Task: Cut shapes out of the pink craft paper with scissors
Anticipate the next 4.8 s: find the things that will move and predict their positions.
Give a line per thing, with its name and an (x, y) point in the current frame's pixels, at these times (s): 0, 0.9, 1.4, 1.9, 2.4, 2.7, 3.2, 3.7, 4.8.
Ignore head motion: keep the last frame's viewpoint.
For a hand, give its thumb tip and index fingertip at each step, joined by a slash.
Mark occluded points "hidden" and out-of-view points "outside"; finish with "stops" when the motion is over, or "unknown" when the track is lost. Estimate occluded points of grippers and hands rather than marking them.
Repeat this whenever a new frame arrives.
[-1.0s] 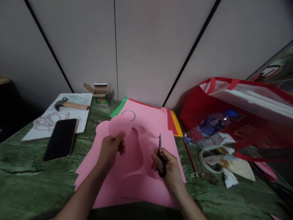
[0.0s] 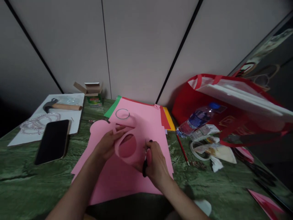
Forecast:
black-handled scissors: (146, 159) (174, 139) (175, 138) (179, 140) (154, 159) (154, 159) (155, 156) stops
pink paper sheet with cutouts: (136, 147) (149, 142) (150, 141) (147, 140) (124, 121) (130, 125) stops
left hand: (126, 132)/(127, 127) (137, 140)/(135, 139) (137, 137)/(135, 138) (146, 148)/(133, 146) (131, 129)/(121, 144) (136, 134)/(127, 147) (138, 138)/(129, 154) (136, 141)/(134, 148) (138, 144)/(137, 150)
right hand: (139, 161)/(144, 148) (172, 141)/(172, 135) (172, 137)/(173, 134) (170, 135)/(176, 130) (141, 165)/(143, 156) (141, 162)/(143, 155) (142, 157)/(147, 155) stops

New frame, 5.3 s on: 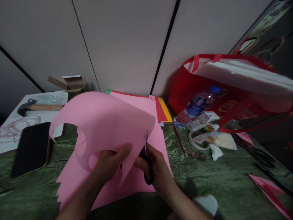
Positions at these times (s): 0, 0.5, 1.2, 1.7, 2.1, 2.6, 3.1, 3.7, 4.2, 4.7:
left hand: (130, 145)/(128, 152) (131, 146)/(131, 157) (133, 148)/(131, 155) (132, 148)/(130, 156) (132, 148)/(131, 156) (131, 146)/(130, 156) (131, 147)/(131, 155) (131, 146)/(131, 151) (130, 145)/(129, 149) (127, 142)/(123, 142)

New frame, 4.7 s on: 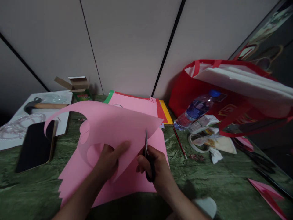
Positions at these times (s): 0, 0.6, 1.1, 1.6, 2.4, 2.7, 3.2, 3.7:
pink paper sheet with cutouts: (119, 128) (118, 126) (119, 125) (121, 125) (121, 125) (121, 126) (122, 126) (126, 131)
left hand: (129, 141)/(125, 141) (128, 139)/(123, 137) (129, 142)/(125, 136) (131, 143)/(124, 131) (130, 144)/(124, 137) stops
right hand: (136, 154)/(139, 160) (135, 155)/(139, 161) (133, 158)/(139, 153) (135, 157)/(140, 149) (135, 155)/(141, 154) stops

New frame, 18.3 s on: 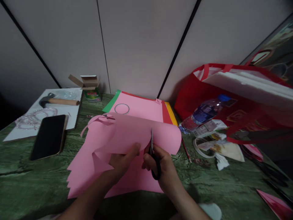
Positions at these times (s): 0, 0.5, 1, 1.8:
left hand: (136, 144)/(133, 155) (137, 142)/(136, 150) (138, 144)/(137, 153) (140, 146)/(139, 150)
right hand: (142, 153)/(145, 158) (141, 154)/(145, 158) (138, 158)/(143, 158) (139, 160)/(145, 156)

